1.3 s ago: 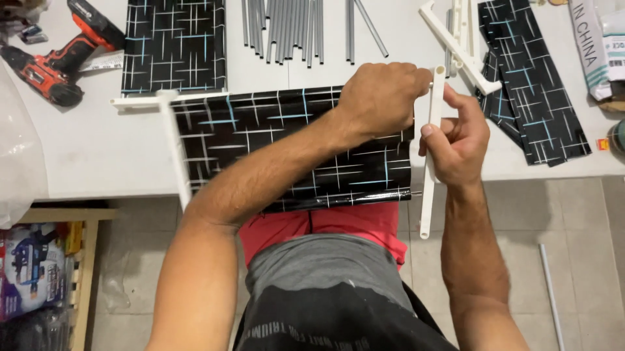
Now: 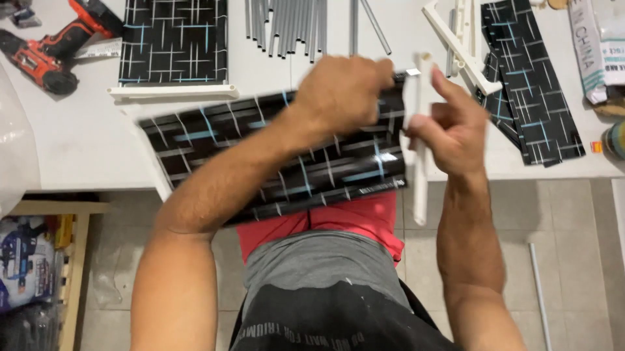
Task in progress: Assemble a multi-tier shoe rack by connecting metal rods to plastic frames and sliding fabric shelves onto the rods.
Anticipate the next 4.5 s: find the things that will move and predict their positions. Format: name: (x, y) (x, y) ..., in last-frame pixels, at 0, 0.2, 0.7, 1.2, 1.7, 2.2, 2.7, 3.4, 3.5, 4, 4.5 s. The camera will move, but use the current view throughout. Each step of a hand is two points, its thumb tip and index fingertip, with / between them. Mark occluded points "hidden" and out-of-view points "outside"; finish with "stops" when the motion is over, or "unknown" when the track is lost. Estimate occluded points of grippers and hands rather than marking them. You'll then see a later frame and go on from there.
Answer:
black patterned fabric shelf with rods and end frame: (275, 148) (275, 115) (281, 111) (280, 106) (262, 113) (270, 108) (272, 111) (270, 116) stops
white plastic side frame: (422, 138) (394, 82) (386, 82) (391, 78) (375, 92) (377, 78) (382, 80) (380, 83) stops
left hand: (377, 88)/(379, 83) (352, 38)/(343, 53) (374, 113)/(375, 110) (383, 133)/(379, 132) (377, 134)/(373, 132) (388, 134)/(379, 135) (387, 133)/(381, 137) (395, 132)/(384, 137) stops
right hand: (413, 114)/(429, 69) (389, 135)/(407, 91) (388, 147)/(401, 116) (397, 151)/(411, 119) (394, 145)/(411, 119) (396, 140)/(405, 121) (402, 138)/(408, 122) (402, 139)/(405, 125) (402, 139)/(405, 125) stops

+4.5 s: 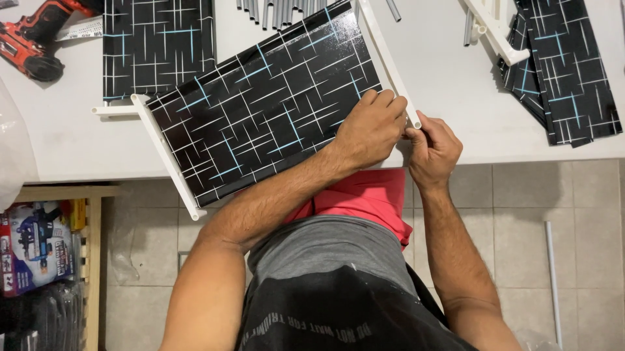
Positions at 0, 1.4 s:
black patterned fabric shelf with rods and end frame: (270, 105) (271, 89)
left hand: (405, 120)/(394, 123) (394, 129)/(387, 126)
right hand: (409, 125)/(417, 111) (396, 131)/(406, 115)

